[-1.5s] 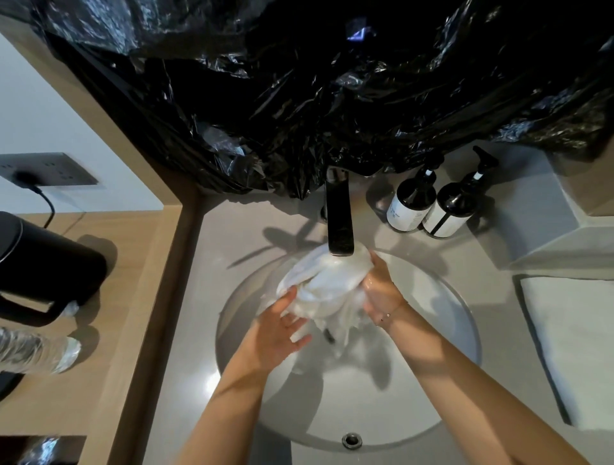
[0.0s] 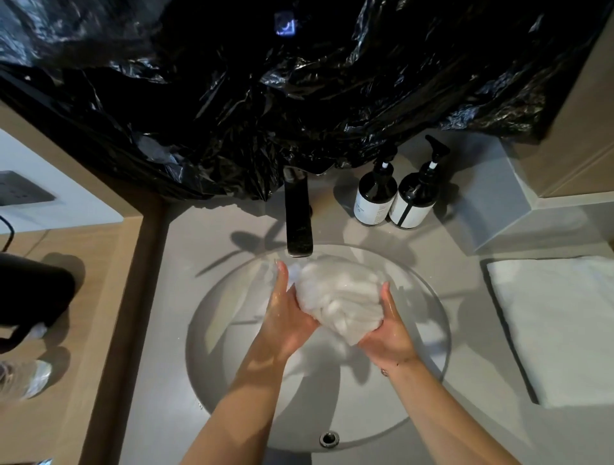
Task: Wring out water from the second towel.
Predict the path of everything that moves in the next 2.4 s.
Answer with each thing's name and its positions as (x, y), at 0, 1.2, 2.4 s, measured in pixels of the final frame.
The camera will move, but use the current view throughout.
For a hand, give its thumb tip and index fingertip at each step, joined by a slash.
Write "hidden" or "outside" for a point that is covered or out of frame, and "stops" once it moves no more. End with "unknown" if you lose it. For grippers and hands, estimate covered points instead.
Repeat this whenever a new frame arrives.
wet white towel: (339, 297) (351, 308) (313, 300)
left hand: (286, 262)/(328, 270) (327, 273)/(333, 277) (287, 293)/(291, 277)
right hand: (382, 280)/(342, 291) (383, 281)/(357, 280) (342, 267)/(322, 268)

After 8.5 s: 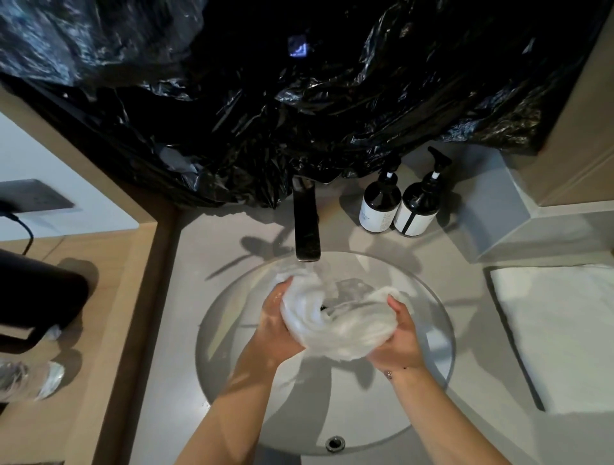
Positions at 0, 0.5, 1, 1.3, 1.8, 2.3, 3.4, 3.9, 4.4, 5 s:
wet white towel: (336, 324) (320, 314) (304, 304) (318, 301) (347, 306) (324, 313) (297, 311) (293, 304) (294, 311) (348, 310)

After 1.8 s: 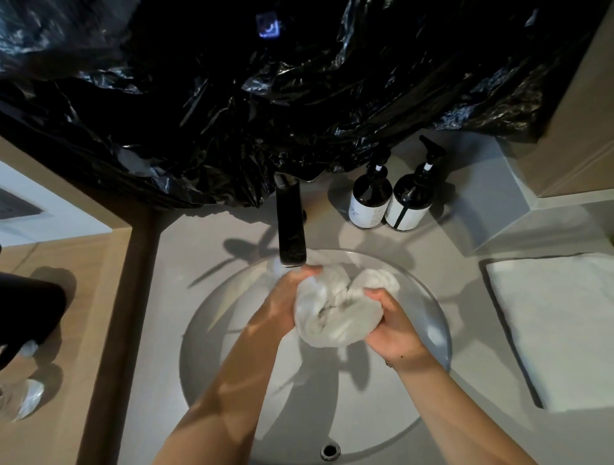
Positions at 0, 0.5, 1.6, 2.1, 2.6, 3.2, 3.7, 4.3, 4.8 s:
wet white towel: (338, 309) (314, 316) (285, 315) (281, 309) (282, 315) (339, 312) (325, 321) (346, 359) (313, 341)
left hand: (326, 269)/(329, 276) (306, 300)/(301, 289) (252, 292)/(260, 285) (268, 289)/(283, 287) (278, 297)/(272, 306) (335, 276)/(340, 274) (291, 298)/(298, 296) (303, 306)/(358, 319) unknown
right hand: (362, 290)/(345, 291) (331, 286)/(323, 281) (330, 285)/(320, 283) (266, 277)/(273, 271) (288, 276)/(288, 275) (384, 297)/(351, 300) (369, 290)/(347, 289) (352, 357)/(341, 329) unknown

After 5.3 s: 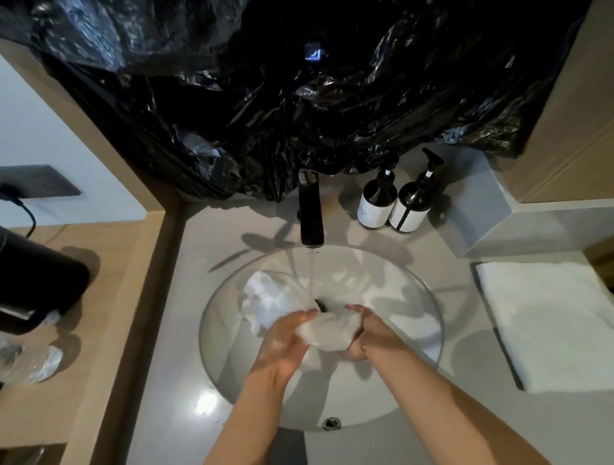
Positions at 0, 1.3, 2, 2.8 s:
wet white towel: (302, 312) (308, 301) (285, 320) (321, 288)
left hand: (319, 311)/(325, 310) (314, 305)/(317, 293) (319, 275)/(322, 281) (342, 292)/(341, 274)
right hand: (337, 311)/(327, 315) (342, 337)/(330, 341) (353, 300)/(343, 294) (344, 250)/(319, 270)

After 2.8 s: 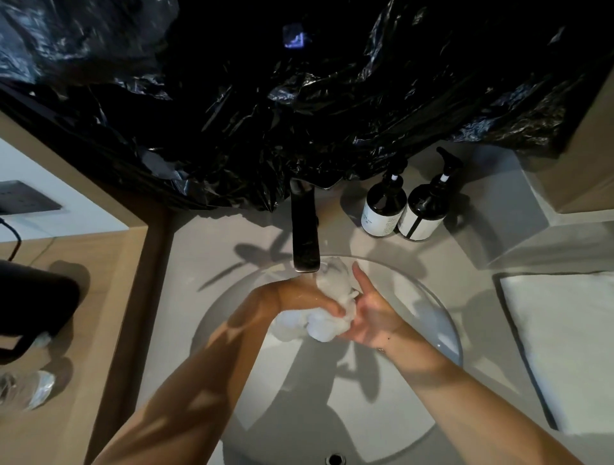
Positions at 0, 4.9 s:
wet white towel: (321, 307) (279, 322)
left hand: (345, 314)/(344, 291) (255, 297)/(265, 304)
right hand: (347, 264)/(320, 284) (298, 263)/(283, 282)

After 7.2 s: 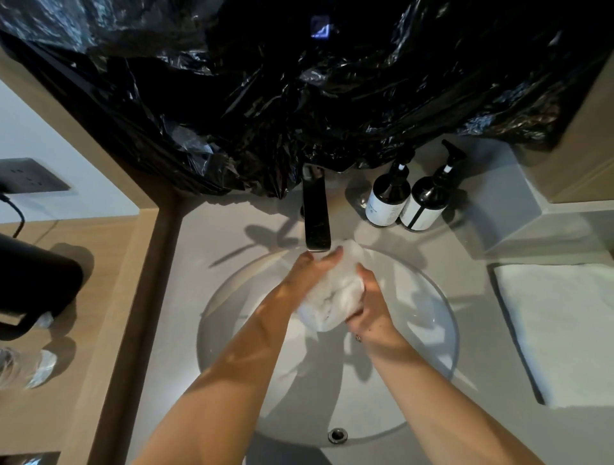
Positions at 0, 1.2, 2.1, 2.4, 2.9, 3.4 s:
wet white towel: (332, 290) (347, 305) (370, 332) (357, 337) (341, 325) (352, 325)
left hand: (343, 248)/(342, 253) (295, 249)/(307, 221) (352, 333)/(322, 316) (356, 325)/(347, 316) (293, 308)/(323, 316) (335, 312)/(371, 327)
right hand: (359, 260)/(335, 270) (365, 290)/(352, 277) (380, 297)/(387, 300) (366, 303)/(365, 298) (373, 300)/(367, 291) (351, 319)/(342, 296)

